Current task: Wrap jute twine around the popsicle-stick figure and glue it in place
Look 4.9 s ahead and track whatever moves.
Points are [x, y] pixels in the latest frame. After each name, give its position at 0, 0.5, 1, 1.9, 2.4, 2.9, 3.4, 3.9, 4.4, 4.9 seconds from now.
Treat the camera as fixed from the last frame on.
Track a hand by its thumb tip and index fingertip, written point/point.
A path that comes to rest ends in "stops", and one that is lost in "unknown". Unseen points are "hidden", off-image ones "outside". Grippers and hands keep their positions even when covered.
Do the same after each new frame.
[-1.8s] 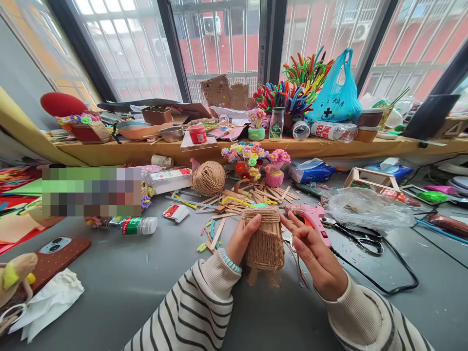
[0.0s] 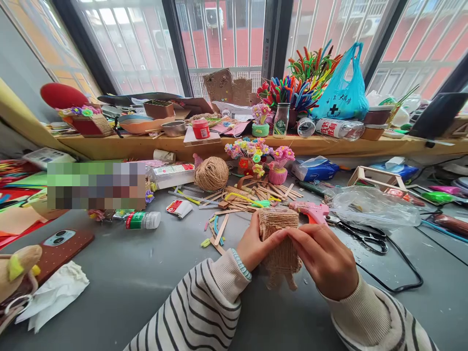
twine-wrapped popsicle-stick figure: [281, 242] [280, 242] [279, 243] [279, 242] [278, 242] [278, 246] [275, 242] [274, 247] [275, 250] [276, 251]
loose strand of jute twine: [288, 231] [285, 231] [286, 232] [288, 230] [294, 228] [298, 230] [301, 225] [302, 231] stops
left hand: [286, 229]/[274, 212] [282, 224]/[274, 211] [286, 228]/[276, 212] [281, 223]/[275, 212] [275, 216]/[277, 210] [271, 214]/[286, 215] [266, 209]/[279, 213] [258, 210]/[270, 216] [258, 213]/[277, 216] [259, 217]/[280, 219]
right hand: [297, 236]/[282, 229] [294, 235]/[285, 232] [294, 235]/[287, 233] [297, 233]/[293, 233] [304, 231]/[303, 233] [309, 232]/[309, 234] [312, 229]/[311, 232] [313, 233]/[311, 237] [307, 235]/[307, 240] [307, 235]/[308, 240]

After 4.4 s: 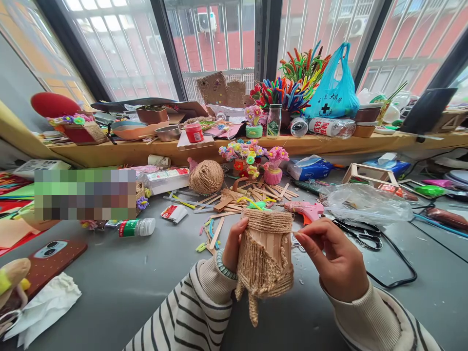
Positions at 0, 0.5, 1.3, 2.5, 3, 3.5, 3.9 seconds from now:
twine-wrapped popsicle-stick figure: [267, 253] [268, 254] [263, 237] [255, 226] [261, 228] [268, 222] [265, 224]
loose strand of jute twine: [292, 232] [292, 233] [288, 227] [278, 247] [281, 255] [284, 263] [283, 266]
black-screened smartphone: [106, 194] [106, 194] [106, 194] [106, 194] [106, 194] [106, 194] [73, 193]
left hand: [249, 216]/[269, 218] [250, 220]/[272, 220] [251, 208]/[267, 210] [241, 204]/[251, 204] [247, 207]/[253, 203] [242, 206]/[254, 209] [148, 186]/[130, 178]
right hand: [299, 235]/[299, 241] [299, 235]/[300, 241] [294, 232]/[295, 235] [271, 245]/[277, 249] [277, 241]/[281, 249] [285, 238]/[283, 243] [285, 239]/[282, 245]

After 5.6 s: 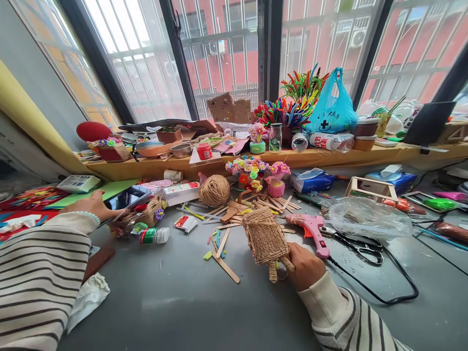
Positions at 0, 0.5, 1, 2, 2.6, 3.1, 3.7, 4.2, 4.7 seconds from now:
twine-wrapped popsicle-stick figure: [264, 236] [264, 237] [264, 238] [263, 239] [264, 235] [258, 242] [262, 251] [266, 258] [270, 262]
loose strand of jute twine: [282, 276] [283, 277] [283, 278] [282, 278] [281, 275] [278, 279] [285, 282] [289, 240] [282, 252]
black-screened smartphone: hidden [96, 193] [150, 216] [177, 238] stops
right hand: [282, 251]/[283, 256] [282, 250]/[282, 256] [281, 251]/[281, 256] [279, 250]/[281, 258] [282, 248]/[285, 257] [271, 262]/[281, 265] [284, 256]/[283, 259] [297, 243]/[295, 241] [288, 256]/[285, 256]

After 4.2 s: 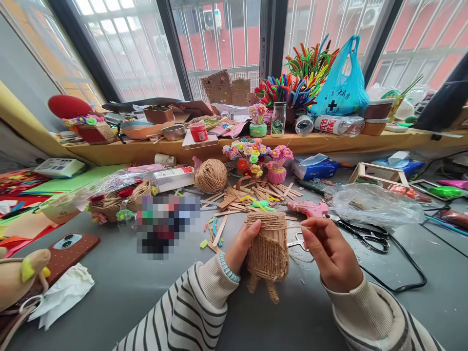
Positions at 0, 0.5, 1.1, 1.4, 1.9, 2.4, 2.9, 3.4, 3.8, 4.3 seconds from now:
twine-wrapped popsicle-stick figure: [268, 247] [273, 251] [273, 252] [274, 253] [272, 253] [272, 257] [272, 257] [271, 250] [236, 218] [232, 215]
loose strand of jute twine: [294, 227] [285, 240] [286, 240] [284, 240] [290, 238] [293, 239] [295, 239] [294, 232] [296, 257] [275, 309]
left hand: [262, 217]/[269, 211] [270, 228]/[274, 220] [273, 227]/[275, 220] [273, 229]/[278, 219] [264, 226]/[280, 224] [257, 228]/[279, 222] [254, 226]/[278, 228] [255, 219]/[279, 222] [217, 199]/[238, 194] [210, 200]/[234, 191]
right hand: [304, 231]/[300, 229] [294, 245]/[290, 245] [295, 243]/[292, 244] [294, 245]/[295, 247] [298, 244]/[296, 244] [302, 242]/[301, 246] [302, 242]/[302, 247] [307, 236]/[300, 236] [308, 223]/[304, 228] [309, 218]/[315, 218]

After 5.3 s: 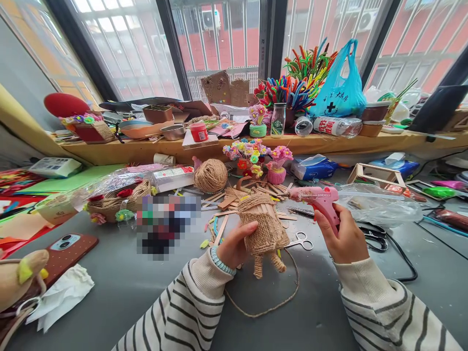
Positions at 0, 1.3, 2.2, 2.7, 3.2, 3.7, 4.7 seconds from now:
twine-wrapped popsicle-stick figure: [262, 224] [267, 232] [267, 232] [267, 232] [267, 231] stops
pink hot glue gun: [322, 199] [317, 212] [317, 212] [317, 212] [319, 212] stops
left hand: [259, 223]/[267, 216] [275, 234]/[258, 212] [273, 232]/[257, 212] [272, 232]/[257, 212] [273, 230]/[258, 212] stops
right hand: [315, 214]/[327, 205] [302, 228]/[319, 224] [305, 227]/[317, 224] [306, 227]/[319, 222] [307, 227]/[319, 219] [307, 227]/[319, 220] [310, 226]/[322, 218]

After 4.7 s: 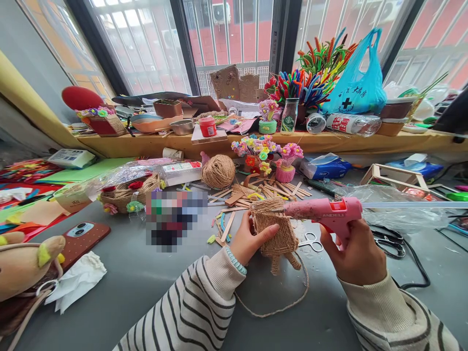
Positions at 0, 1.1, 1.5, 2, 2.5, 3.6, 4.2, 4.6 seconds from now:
pink hot glue gun: [336, 212] [338, 210] [340, 210] [342, 209] [344, 208] [346, 206] [341, 205] [342, 205]
left hand: [280, 226]/[265, 209] [279, 223]/[263, 209] [277, 222]/[263, 210] [278, 221]/[264, 210] [277, 221]/[263, 207] [270, 217]/[266, 208] stops
right hand: [322, 227]/[335, 219] [326, 225]/[339, 217] [327, 225]/[341, 210] [330, 224]/[342, 213] [330, 223]/[343, 216] [336, 222]/[345, 219] [332, 221]/[345, 212] [336, 220]/[344, 211]

